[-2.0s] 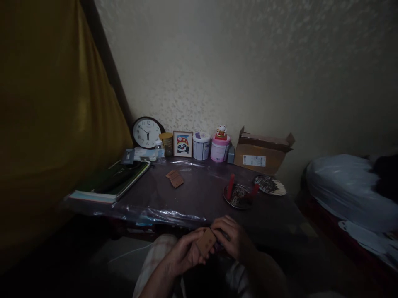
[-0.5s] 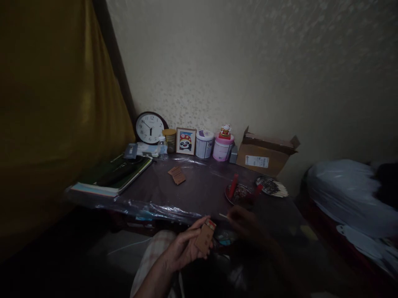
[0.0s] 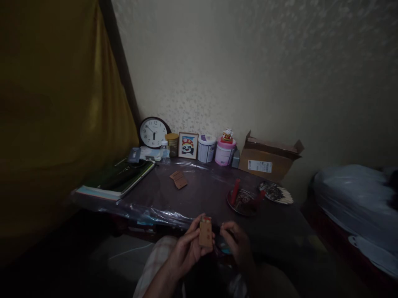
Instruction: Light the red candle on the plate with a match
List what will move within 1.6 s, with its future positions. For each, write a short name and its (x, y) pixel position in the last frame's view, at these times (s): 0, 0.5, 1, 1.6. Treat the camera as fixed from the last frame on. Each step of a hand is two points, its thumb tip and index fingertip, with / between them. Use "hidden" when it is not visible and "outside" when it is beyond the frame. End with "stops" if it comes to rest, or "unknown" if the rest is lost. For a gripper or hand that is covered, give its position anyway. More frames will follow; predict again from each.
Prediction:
left hand: (202, 229)/(204, 215) (199, 224)/(200, 214) (202, 223)/(204, 218) (206, 236)/(205, 221)
right hand: (220, 227)/(221, 233) (215, 239)/(214, 243) (216, 236)/(215, 240) (218, 238)/(218, 244)

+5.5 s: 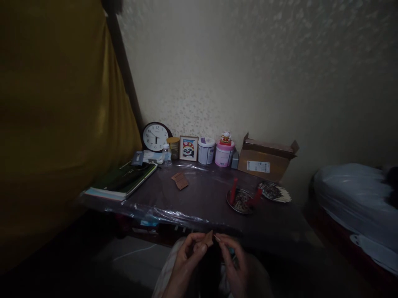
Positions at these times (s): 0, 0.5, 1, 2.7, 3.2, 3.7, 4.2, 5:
brown cardboard matchbook: (208, 239) (206, 235) (207, 233) (207, 231) (204, 233) stops
matchstick: (216, 238) (217, 233) (224, 236) hidden hidden (238, 209) (242, 204) (249, 192)
left hand: (204, 243)/(204, 238) (202, 241)/(202, 238) (202, 237)/(204, 236) (202, 235)/(203, 234) (199, 236)/(199, 234) (198, 237)/(201, 237) (198, 239)/(199, 237) (196, 236)/(198, 234)

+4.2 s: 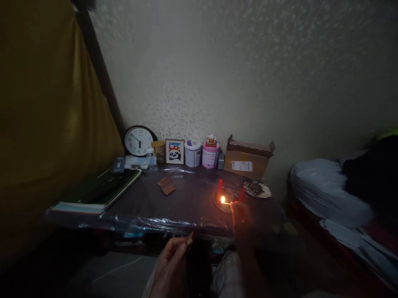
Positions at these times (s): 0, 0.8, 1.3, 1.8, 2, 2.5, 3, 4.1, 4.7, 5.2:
matchstick: (227, 204) (233, 191) (232, 185) (232, 180) (229, 180) (228, 179) (226, 179) (226, 180) (229, 178) (238, 181)
left hand: (184, 244)/(186, 242) (183, 241)/(186, 239) (178, 239)/(182, 234) stops
right hand: (233, 204)/(232, 206) (238, 191)/(238, 192) (237, 187)/(238, 188) (237, 182)/(237, 183) (234, 182)/(236, 182) (231, 181)/(233, 182) (231, 181)/(231, 182) (232, 179)/(232, 177) (235, 177)/(234, 173) (235, 183)/(233, 184)

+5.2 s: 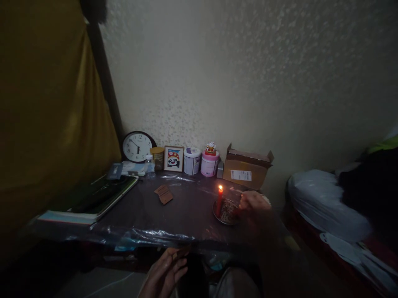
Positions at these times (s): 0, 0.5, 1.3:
matchstick: (238, 191) (218, 213) (337, 226)
right hand: (236, 193)/(233, 195) (224, 211)/(225, 217) (312, 219)/(304, 228)

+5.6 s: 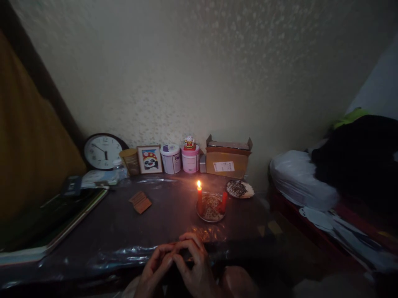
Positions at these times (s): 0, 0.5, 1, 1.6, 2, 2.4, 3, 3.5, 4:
right hand: (178, 255)/(175, 251) (177, 253)/(174, 252) (177, 252)/(174, 252) (177, 252)/(174, 250) (178, 254)/(176, 247) (179, 255)/(178, 245) (179, 256)/(176, 259) (179, 253)/(181, 241) (179, 257)/(180, 243)

